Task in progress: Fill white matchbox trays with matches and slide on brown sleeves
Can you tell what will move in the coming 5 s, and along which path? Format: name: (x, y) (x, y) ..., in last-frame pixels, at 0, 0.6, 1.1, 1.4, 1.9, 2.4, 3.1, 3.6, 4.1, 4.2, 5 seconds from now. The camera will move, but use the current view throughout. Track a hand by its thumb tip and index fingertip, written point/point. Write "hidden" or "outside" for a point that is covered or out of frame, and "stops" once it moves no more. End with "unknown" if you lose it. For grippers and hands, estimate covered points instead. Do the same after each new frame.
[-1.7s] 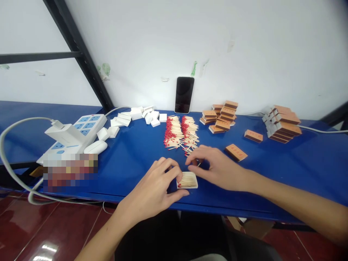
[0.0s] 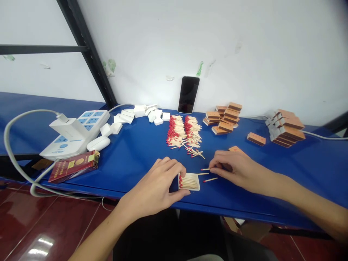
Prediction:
white matchbox tray: (189, 182) (183, 172) (183, 172) (184, 172) (183, 171) (183, 172) (185, 175) stops
small bunch of red-tipped matches: (207, 170) (212, 181) (199, 172) (205, 174) (195, 151) (195, 151) (199, 151) (197, 151) (203, 157) (205, 156) (185, 175)
left hand: (188, 191)/(183, 182) (183, 179)/(177, 171) (182, 179)/(177, 170) (182, 179)/(177, 171) (182, 178)/(177, 170) (182, 179)/(177, 170) (186, 184)/(183, 175) (185, 183)/(183, 174) (186, 184)/(184, 175) (186, 184)/(184, 175) (185, 184)/(183, 169)
right hand: (212, 169)/(212, 175) (219, 181)/(218, 188) (205, 171)/(206, 174) (212, 170)/(214, 175) (199, 153)/(203, 156) (200, 153)/(202, 155) (201, 156)/(201, 158) (202, 153)/(204, 156) (209, 160)/(213, 162) (210, 158)/(214, 160) (196, 180)/(195, 181)

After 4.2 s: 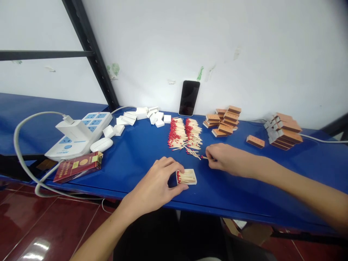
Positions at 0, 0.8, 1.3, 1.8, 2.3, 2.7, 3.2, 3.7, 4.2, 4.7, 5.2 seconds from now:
small bunch of red-tipped matches: (205, 158) (186, 176) hidden hidden hidden hidden hidden hidden hidden hidden hidden
small bunch of red-tipped matches: hidden hidden (192, 153) (191, 153) (193, 158) (182, 175) hidden hidden hidden hidden hidden
small bunch of red-tipped matches: hidden hidden hidden hidden hidden hidden (195, 152) (196, 156) (187, 147) (195, 156) (188, 160)
left hand: (187, 185)/(185, 176) (186, 185)/(184, 170) (186, 187)/(184, 171) (185, 187)/(184, 172) (186, 188)/(184, 171) (187, 187)/(182, 175) (186, 186)/(193, 177) (187, 187)/(192, 173) (187, 187)/(192, 172) (187, 187)/(192, 173) (188, 190)/(189, 167)
right hand: (210, 160)/(214, 162) (197, 181)/(196, 183) (198, 157)/(201, 156) (194, 153)/(196, 155) (197, 160)/(200, 163) (185, 176)/(190, 182) (199, 154)/(204, 158) (204, 157)/(201, 160) (191, 149)/(192, 154) (199, 155)/(203, 161) (195, 163)/(198, 165)

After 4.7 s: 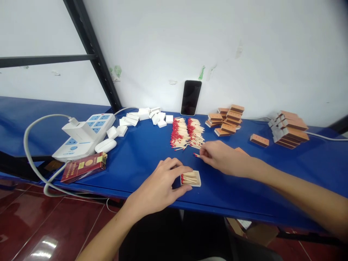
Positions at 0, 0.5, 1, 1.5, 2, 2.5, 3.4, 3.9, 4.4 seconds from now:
small bunch of red-tipped matches: (198, 156) (191, 160) (186, 176) (185, 176) hidden hidden hidden hidden hidden
left hand: (190, 187)/(195, 173) (191, 190)/(192, 167) (190, 188)/(182, 175) (191, 188)/(184, 175) (191, 187)/(186, 173) (190, 186)/(188, 172) (186, 188)/(187, 172) (186, 186)/(177, 177) (186, 182)/(176, 174)
right hand: (202, 155)/(205, 161) (198, 163)/(201, 165) (191, 184)/(197, 187) (190, 182)/(196, 186) (187, 178)/(194, 180) (187, 179)/(195, 180) (179, 149)/(181, 149) (178, 147)/(180, 147) (187, 163)/(190, 165)

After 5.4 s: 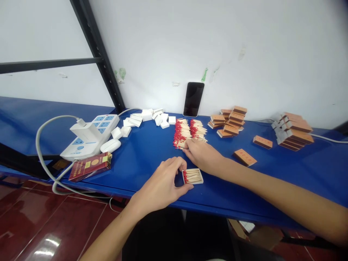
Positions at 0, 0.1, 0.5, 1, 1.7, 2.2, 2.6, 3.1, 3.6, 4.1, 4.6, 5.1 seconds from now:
small bunch of red-tipped matches: hidden hidden hidden (181, 150) (186, 155) (186, 155) (186, 155) (192, 164) (190, 170) (195, 165) (191, 172) hidden
left hand: (191, 185)/(185, 175) (191, 185)/(185, 175) (191, 186)/(185, 176) (191, 186)/(185, 176) (191, 186)/(185, 177) (191, 186)/(184, 177) (190, 186)/(184, 176) (190, 184)/(183, 174) (190, 184)/(184, 174) (190, 182)/(189, 172) stops
right hand: (187, 149)/(188, 151) (186, 149)/(187, 151) (184, 148)/(185, 150) (183, 149)/(183, 153) (184, 145)/(185, 150) (184, 147)/(186, 152) (188, 157)/(189, 159) (202, 166)/(203, 166) (201, 177)/(201, 176) (205, 166)/(205, 167) (203, 177)/(204, 179) (204, 147)/(204, 146)

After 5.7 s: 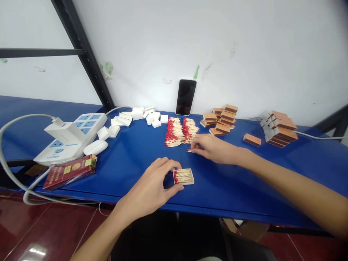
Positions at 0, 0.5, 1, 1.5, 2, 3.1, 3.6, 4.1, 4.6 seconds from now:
white matchbox tray: (183, 177) (184, 177) (178, 178) (188, 161) (186, 169) (186, 175) (183, 175) (186, 174) (184, 177)
brown matchbox sleeve: (234, 154) (234, 154) (234, 154) (234, 154) (234, 154) (234, 154) (234, 154) (235, 155) (203, 174)
small bunch of red-tipped matches: (191, 151) (192, 162) (179, 174) hidden hidden hidden hidden hidden hidden
left hand: (182, 184)/(182, 173) (182, 185)/(182, 172) (182, 186)/(182, 166) (181, 186)/(183, 171) (182, 181)/(183, 164) (183, 183)/(184, 173) (182, 183)/(184, 175) (184, 184)/(185, 165) (182, 184)/(185, 174)
right hand: (193, 151)/(194, 154) (196, 163)/(199, 166) (182, 183)/(185, 188) (192, 149)/(193, 153) (202, 161)/(188, 153) (197, 172)/(200, 176) (188, 179)/(188, 183) (229, 157)/(223, 151) (199, 181)/(193, 162)

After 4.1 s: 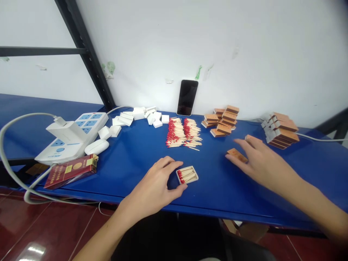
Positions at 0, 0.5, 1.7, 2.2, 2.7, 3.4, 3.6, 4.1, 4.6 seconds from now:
brown matchbox sleeve: (237, 156) (205, 174) hidden hidden hidden hidden hidden hidden hidden
left hand: (185, 185)/(186, 166) (183, 184)/(187, 174) (186, 184)/(185, 171) (186, 182)/(184, 172) (183, 176)/(185, 177) (182, 174)/(189, 177) (183, 175)/(189, 181) (180, 183)/(191, 179) (187, 181)/(187, 181)
right hand: (230, 158)/(225, 151) (201, 182)/(195, 163) (196, 179)/(188, 179) (190, 181)/(186, 175) (192, 180)/(188, 181) (196, 179)/(189, 179) (197, 177)/(188, 180) (200, 177)/(198, 181) (194, 173)/(190, 177)

